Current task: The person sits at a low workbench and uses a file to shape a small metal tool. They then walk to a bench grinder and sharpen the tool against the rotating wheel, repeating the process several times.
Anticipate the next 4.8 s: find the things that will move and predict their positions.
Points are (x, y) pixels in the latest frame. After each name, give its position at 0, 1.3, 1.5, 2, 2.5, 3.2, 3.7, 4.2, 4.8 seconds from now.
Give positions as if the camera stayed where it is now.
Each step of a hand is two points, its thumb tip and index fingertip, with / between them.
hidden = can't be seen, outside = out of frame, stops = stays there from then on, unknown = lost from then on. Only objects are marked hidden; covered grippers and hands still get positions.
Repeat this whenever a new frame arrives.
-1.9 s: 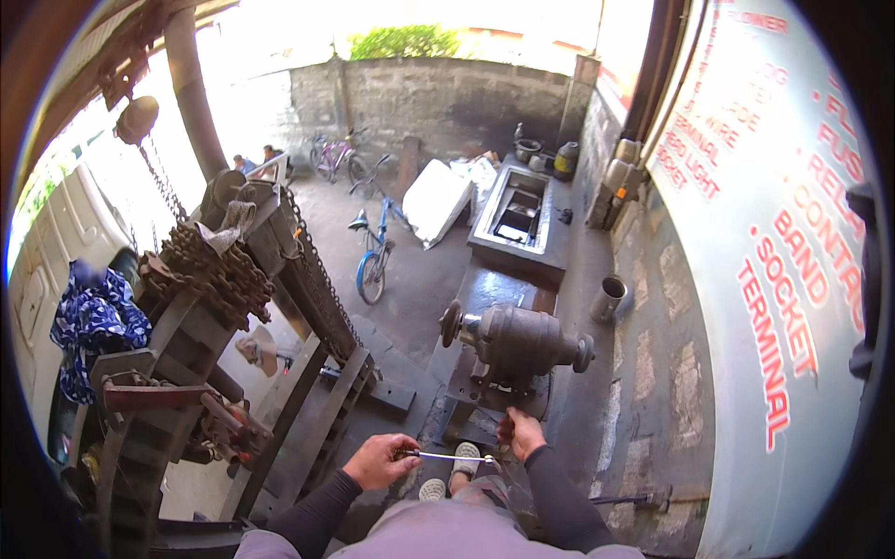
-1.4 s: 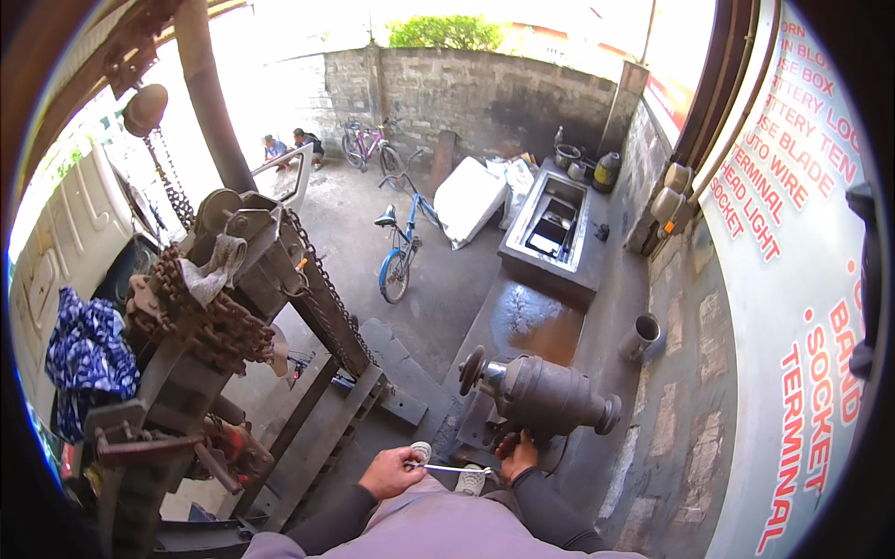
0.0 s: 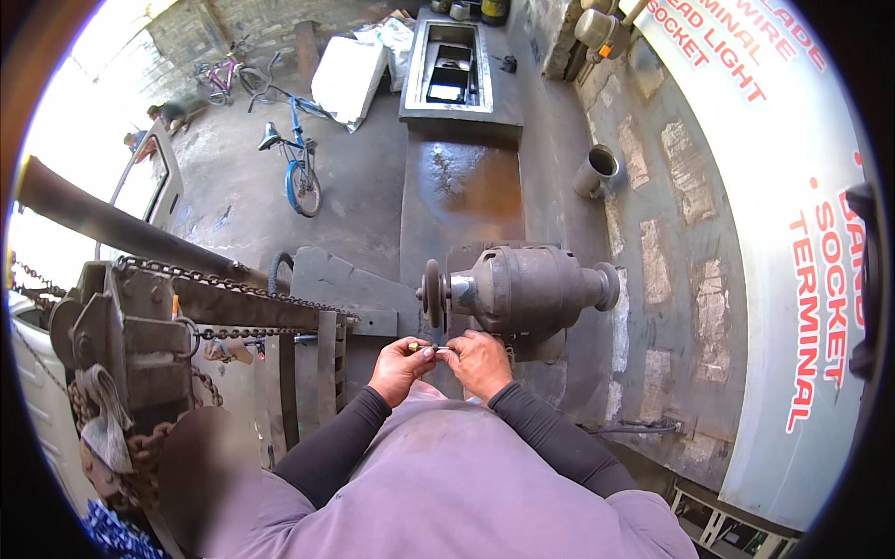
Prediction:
thin metal rod tool: (438, 349) (439, 332) (441, 331) (439, 333) (440, 333) (437, 337) (435, 340) (438, 332) (438, 331)
left hand: (429, 348)/(428, 345) (433, 326)/(434, 327) (434, 325)/(435, 326) (434, 331)/(434, 330) (435, 329)/(436, 330) (431, 338)/(433, 333) (429, 339)/(427, 334) (433, 328)/(431, 327) (434, 326)/(431, 326)
right hand: (442, 353)/(451, 348) (443, 330)/(456, 336) (445, 330)/(456, 332) (444, 333)/(456, 337) (444, 332)/(457, 336) (441, 339)/(449, 339) (439, 343)/(449, 344) (443, 333)/(451, 334) (443, 331)/(452, 334)

